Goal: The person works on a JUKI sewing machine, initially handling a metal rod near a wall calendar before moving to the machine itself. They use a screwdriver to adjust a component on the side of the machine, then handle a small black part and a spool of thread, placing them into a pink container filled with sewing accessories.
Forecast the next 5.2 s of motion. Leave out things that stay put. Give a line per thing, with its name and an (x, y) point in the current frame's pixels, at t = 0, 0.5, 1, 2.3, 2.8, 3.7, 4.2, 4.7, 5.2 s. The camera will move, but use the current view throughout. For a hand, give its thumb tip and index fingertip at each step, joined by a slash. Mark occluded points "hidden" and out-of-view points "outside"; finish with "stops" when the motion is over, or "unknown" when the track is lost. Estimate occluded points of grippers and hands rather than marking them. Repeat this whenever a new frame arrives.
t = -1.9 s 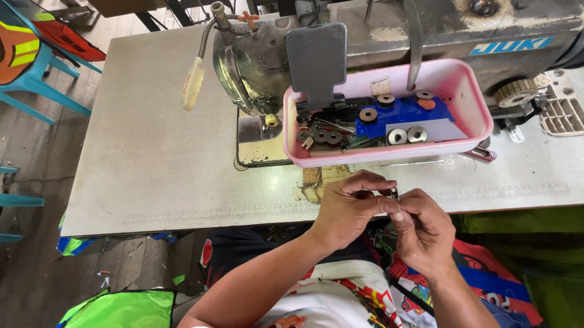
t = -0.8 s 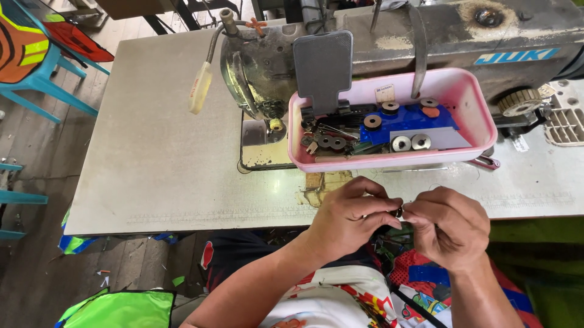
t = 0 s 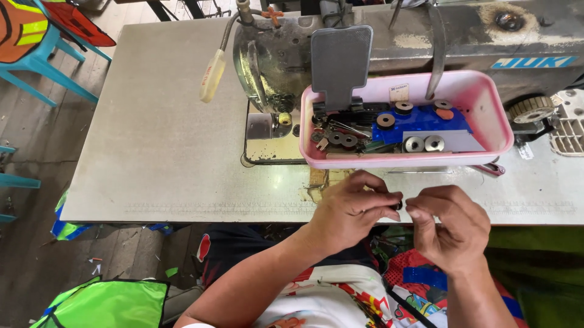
small metal bobbin with black thread: (398, 204) (391, 203) (400, 218) (398, 215) (399, 206) (399, 205) (398, 208) (391, 203) (389, 209)
left hand: (396, 211)/(400, 197) (391, 215)/(389, 192) (397, 231)/(400, 207) (397, 225)/(400, 207) (398, 216)/(399, 196) (403, 215)/(402, 201) (393, 211)/(398, 202) (392, 212)/(392, 197) (384, 213)/(390, 202)
right hand: (415, 207)/(411, 207) (393, 222)/(393, 225) (407, 208)/(409, 209) (402, 215)/(398, 225) (408, 218)/(405, 223) (399, 216)/(388, 223) (409, 209)/(409, 211) (387, 213)/(385, 222) (400, 207)/(398, 211)

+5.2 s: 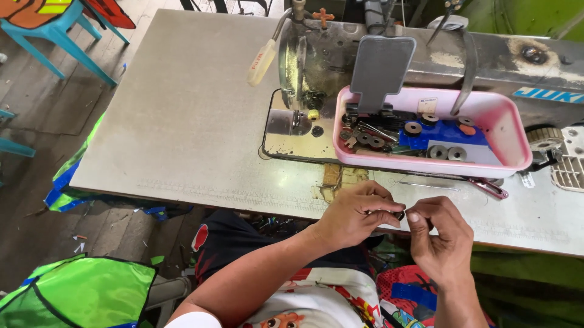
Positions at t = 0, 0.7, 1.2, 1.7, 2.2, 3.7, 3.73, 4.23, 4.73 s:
small metal bobbin with black thread: (401, 215) (376, 214) (361, 236) (349, 244) (361, 230) (541, 192) (540, 192) (544, 178) (538, 181)
thin metal rod: (430, 186) (430, 186) (430, 186) (418, 186) (406, 187) (523, 194) (524, 193) (529, 179) (528, 180)
left hand: (394, 218)/(403, 208) (374, 219)/(381, 209) (357, 242)/(366, 228) (346, 250)/(352, 239) (357, 234)/(363, 224) (552, 193)/(544, 189) (552, 192)/(543, 188) (551, 178)/(542, 172) (498, 168)/(533, 172)
right hand: (413, 214)/(410, 217) (363, 241)/(362, 250) (407, 229)/(405, 220) (409, 185)/(410, 181) (415, 184)/(414, 185) (549, 203)/(545, 197) (549, 203)/(545, 196) (556, 182)/(549, 180) (555, 184)/(550, 182)

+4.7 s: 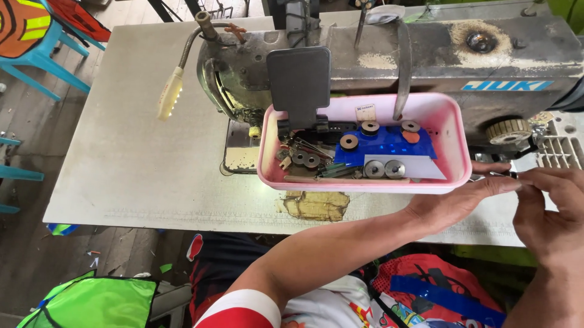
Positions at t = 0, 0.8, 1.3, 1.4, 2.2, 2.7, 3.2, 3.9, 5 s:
small metal bobbin with black thread: (513, 175) (508, 175) (504, 176) (503, 175) (511, 163) (550, 145) (560, 121) (576, 119) (572, 115)
thin metal rod: (503, 174) (498, 175) (496, 175) (494, 175) (505, 163) (540, 146) (552, 118) (569, 116) (570, 112)
left hand: (473, 161)/(510, 163) (507, 182)/(507, 167) (504, 183)/(503, 171) (501, 181)/(502, 170) (508, 169)/(503, 155) (549, 152)/(546, 142) (556, 133)/(549, 120) (564, 142)/(560, 120) (502, 174)/(513, 187)
right hand: (529, 179)/(522, 177) (525, 177)/(517, 179) (520, 179)/(514, 181) (519, 179)/(514, 181) (531, 166)/(520, 171) (565, 149)/(557, 154) (579, 123)/(572, 127) outside outside

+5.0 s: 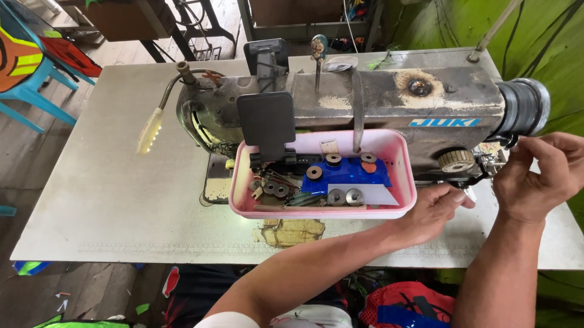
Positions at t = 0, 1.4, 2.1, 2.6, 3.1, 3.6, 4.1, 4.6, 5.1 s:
small metal bobbin with black thread: (510, 140) (514, 144) (513, 142) (507, 144) (507, 146) (504, 147) (500, 149) stops
thin metal rod: (507, 138) (509, 142) (509, 140) (502, 144) (504, 146) (500, 147) (497, 149) stops
left hand: (462, 193)/(473, 205) (459, 220)/(466, 230) (459, 219)/(466, 231) (458, 223)/(465, 233) (465, 230)/(467, 240) (458, 225)/(458, 237) (449, 217)/(453, 231) (451, 217)/(454, 227) (452, 215)/(455, 226)
right hand: (534, 146)/(522, 142) (531, 143)/(521, 147) (531, 144)/(522, 147) (537, 144)/(518, 144) (531, 141)/(516, 148) (527, 141)/(512, 149) (522, 142)/(509, 150) stops

